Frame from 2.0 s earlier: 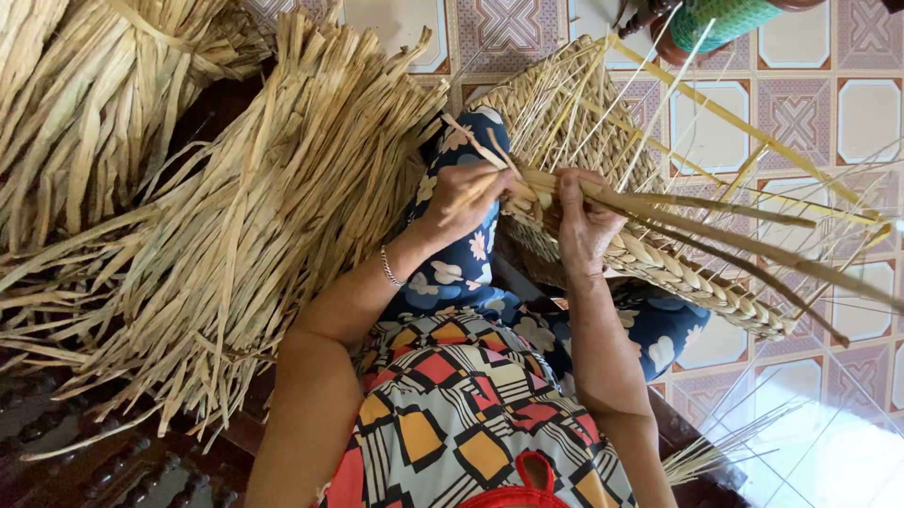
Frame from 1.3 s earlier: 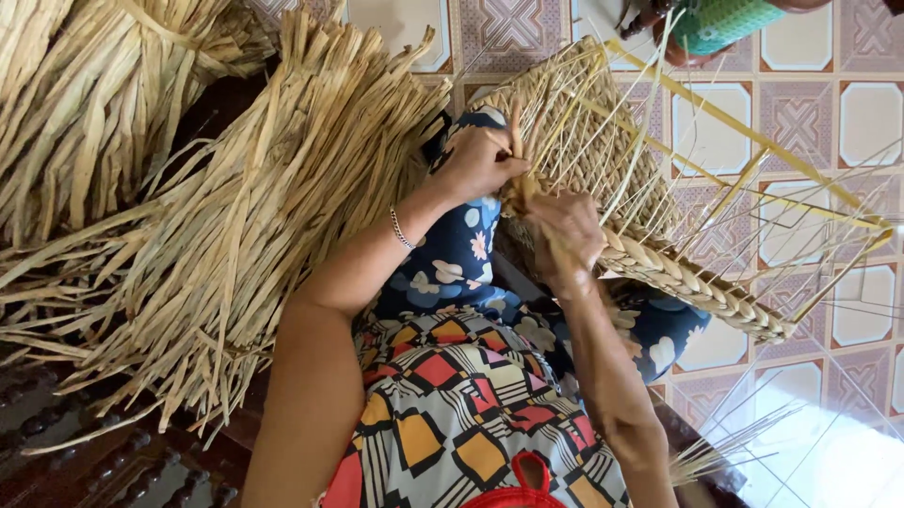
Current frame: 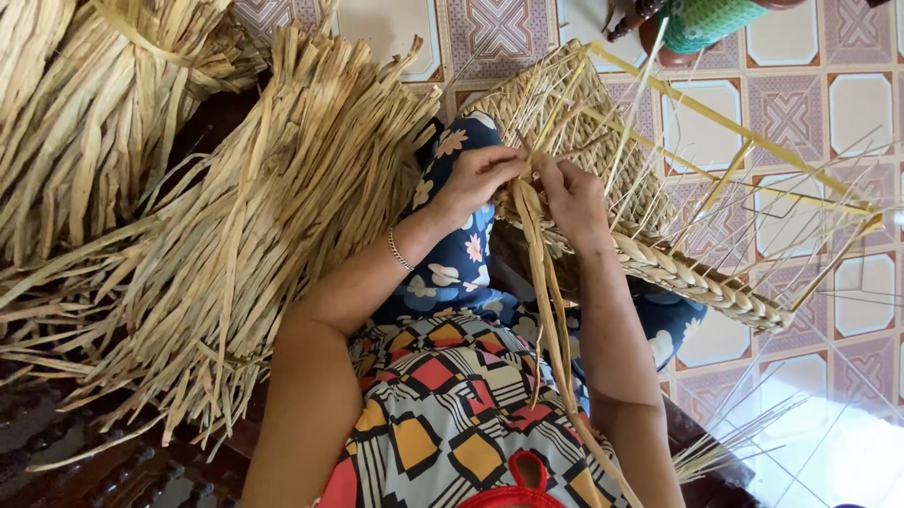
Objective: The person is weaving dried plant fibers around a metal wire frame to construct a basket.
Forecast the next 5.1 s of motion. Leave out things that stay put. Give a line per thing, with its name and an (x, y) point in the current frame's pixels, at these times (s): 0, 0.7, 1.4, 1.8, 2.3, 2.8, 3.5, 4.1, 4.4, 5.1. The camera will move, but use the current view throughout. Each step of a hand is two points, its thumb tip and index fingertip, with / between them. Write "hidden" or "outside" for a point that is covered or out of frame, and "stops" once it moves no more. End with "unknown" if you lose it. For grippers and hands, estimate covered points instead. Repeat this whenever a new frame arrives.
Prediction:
wire-frame woven basket: (653, 186) (670, 184) (670, 195) (670, 191) (676, 184) (676, 187) (670, 179) (663, 181) (662, 180) (679, 185)
bunch of dried weaving strands: (548, 296) (531, 305) (526, 303) (530, 308) (532, 303) (556, 262) (560, 245) (556, 235) (552, 233) (563, 207)
left hand: (521, 166)/(526, 159) (520, 164)/(528, 150) (526, 171)/(530, 183) (531, 172)/(524, 135) (537, 159)/(530, 171) (513, 184)/(539, 176) (509, 188)/(537, 175) (511, 182)/(542, 174) (511, 178)/(538, 175) (526, 193)/(543, 181)
right hand: (544, 160)/(539, 171) (542, 202)/(551, 201) (545, 193)/(557, 179) (553, 214)/(556, 213) (570, 244)/(571, 253) (538, 248)/(539, 233) (545, 229)/(562, 220) (546, 224)/(565, 213) (537, 216)/(559, 206) (591, 224)/(566, 192)

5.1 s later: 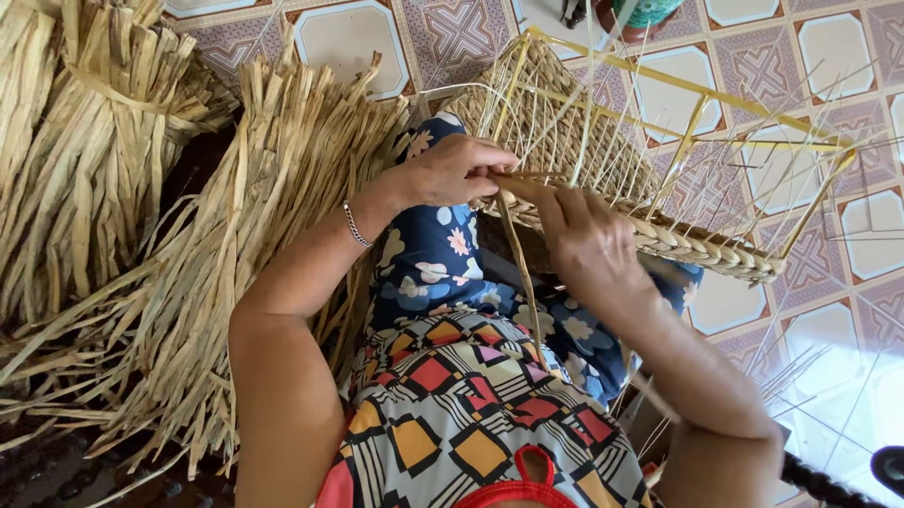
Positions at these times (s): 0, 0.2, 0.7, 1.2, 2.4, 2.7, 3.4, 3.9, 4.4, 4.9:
wire-frame woven basket: (636, 155) (641, 153) (647, 157) (659, 160) (661, 163) (654, 165) (659, 163) (646, 159) (633, 157) (634, 170)
bunch of dried weaving strands: (530, 195) (521, 182) (547, 185) (533, 205) (533, 193) (551, 258) (545, 259) (545, 256) (531, 262) (518, 264)
left hand: (494, 187)/(509, 173) (495, 177)/(495, 186) (522, 178)/(509, 172) (510, 164)/(506, 160) (513, 217)/(535, 186) (531, 222)/(515, 208) (518, 182)/(508, 189) (518, 171)/(516, 165) (508, 167)/(506, 162) (505, 150)/(498, 150)
right hand: (557, 207)/(527, 179) (556, 149)/(545, 144) (571, 191)/(579, 196) (536, 210)/(554, 218) (548, 187)/(540, 177) (533, 193)/(552, 195) (534, 186)/(547, 200) (584, 223)/(601, 238) (763, 261)/(755, 263) (734, 285)/(734, 284)

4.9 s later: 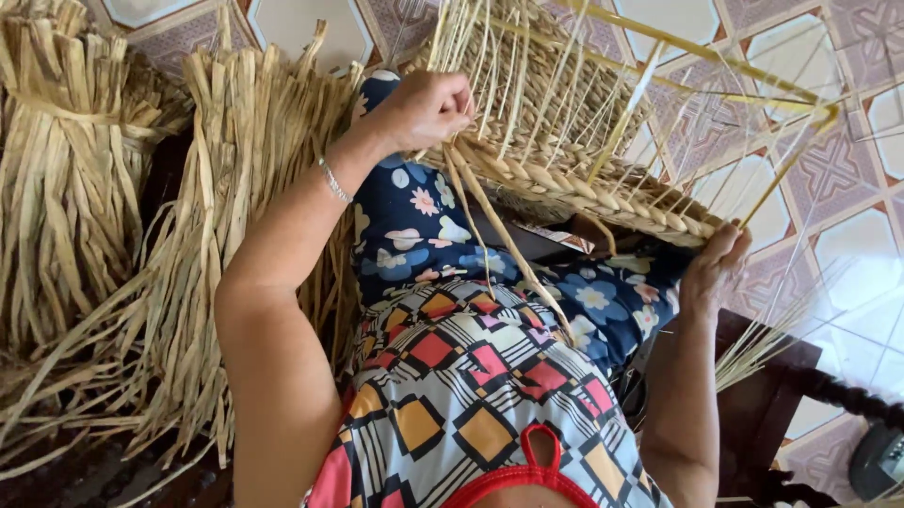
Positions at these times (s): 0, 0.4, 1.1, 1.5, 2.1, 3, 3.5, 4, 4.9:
wire-frame woven basket: (607, 116) (580, 117) (533, 130) (552, 127) (578, 125) (580, 125) (580, 121) (588, 121) (597, 127)
bunch of dried weaving strands: (494, 233) (486, 234) (472, 238) (473, 259) (487, 239) (489, 244) (472, 187) (495, 189) (500, 209)
dried fiber strand: hidden hidden hidden (437, 165) (695, 276) (554, 225) hidden hidden hidden
left hand: (465, 113)/(458, 114) (448, 117)/(444, 114) (264, 132)/(248, 124) (417, 188)/(416, 183) (454, 140)/(442, 137) (451, 143)/(448, 131) (463, 136)/(465, 143) (464, 187)/(454, 167) (481, 139)/(473, 127)
right hand: (728, 226)/(729, 224) (704, 211)/(738, 200) (460, 183)/(447, 160) (443, 177)/(433, 160) (883, 173)/(869, 158) (465, 162)/(482, 164) (491, 203)/(496, 197) (498, 129)/(503, 132) (498, 179)/(529, 188)

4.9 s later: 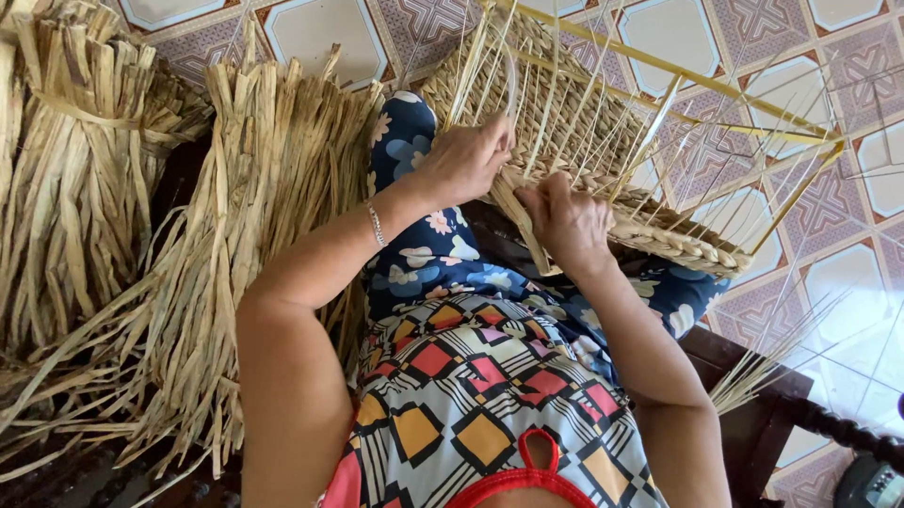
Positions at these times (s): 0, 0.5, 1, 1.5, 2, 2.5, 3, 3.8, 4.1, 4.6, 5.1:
bunch of dried weaving strands: (523, 219) (542, 199) (541, 200) (556, 198) (532, 208) (590, 237) (609, 257) (571, 194) hidden hidden hidden
left hand: (507, 151)/(501, 139) (520, 155)/(519, 161) (515, 206)/(515, 191) (524, 178)/(517, 174) (521, 162)/(519, 163) (522, 149)/(541, 140) (534, 172)/(552, 170) (549, 181)/(553, 168) (539, 201)/(535, 195) (545, 158)/(574, 114) (546, 205)/(572, 186)
right hand: (522, 189)/(551, 199) (549, 219)/(559, 216) (551, 191)/(562, 176) (574, 175)/(586, 181) (539, 185)/(566, 200) (735, 273)/(767, 286) (525, 237)/(564, 200) (588, 193)/(592, 200) (564, 186)/(590, 192) (602, 209)/(622, 206) (606, 224)/(627, 204)

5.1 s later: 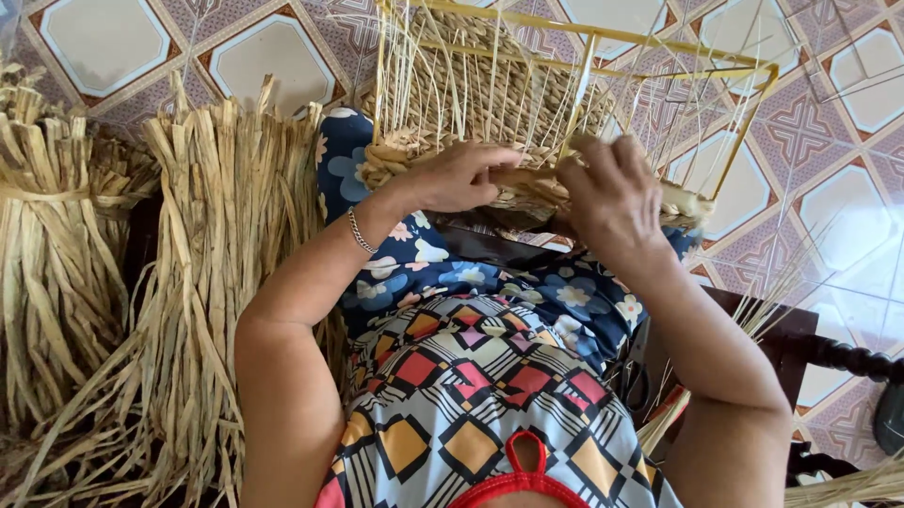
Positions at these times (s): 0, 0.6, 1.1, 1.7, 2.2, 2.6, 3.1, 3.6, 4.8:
wire-frame woven basket: (558, 110) (561, 112) (556, 111) (546, 109) (556, 109) (553, 110) (559, 108) (544, 115) (505, 114)
left hand: (492, 190)/(514, 166) (525, 188)/(514, 170) (510, 147)/(512, 114) (530, 162)/(521, 168) (524, 194)/(519, 184) (538, 178)/(542, 155) (520, 181)/(519, 182) (525, 147)/(526, 102) (322, 168)/(323, 167)
right hand: (547, 197)/(562, 174) (545, 186)/(561, 169) (562, 178)/(563, 177) (551, 202)/(536, 175) (556, 162)/(560, 163) (557, 176)/(562, 183) (541, 169)/(570, 175) (524, 191)/(527, 166) (496, 188)/(492, 172)

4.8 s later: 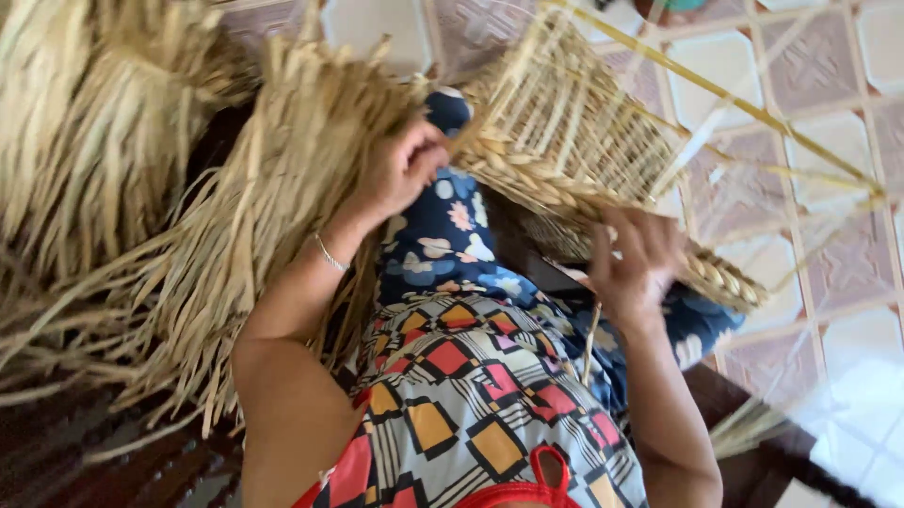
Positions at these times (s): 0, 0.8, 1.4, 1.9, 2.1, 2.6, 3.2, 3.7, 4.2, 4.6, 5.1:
wire-frame woven basket: (643, 162) (669, 172) (684, 175) (682, 171) (680, 172) (678, 174) (663, 176) (666, 182) (668, 179) (653, 177) (662, 176)
dried fiber strand: (459, 138) (827, 378) (735, 302) (749, 294) (764, 307) (753, 323) hidden hidden hidden hidden hidden
left hand: (439, 147)/(439, 146) (628, 208)/(633, 198) (613, 228)/(611, 228) (635, 195)/(686, 176) (613, 208)/(661, 191) (645, 204)/(659, 166) (627, 222)/(634, 214) (605, 263)/(644, 213) (607, 252)/(644, 214) (595, 248)/(627, 216) (601, 251)/(632, 218)
right hand: (602, 227)/(607, 211) outside (631, 226)/(653, 237) (643, 270)/(628, 254) (667, 269)/(670, 255) (680, 227)/(701, 204) (688, 194)/(700, 174) (696, 210)/(678, 214) (673, 240)/(676, 245) (752, 309)/(732, 310) (779, 342)/(763, 341)

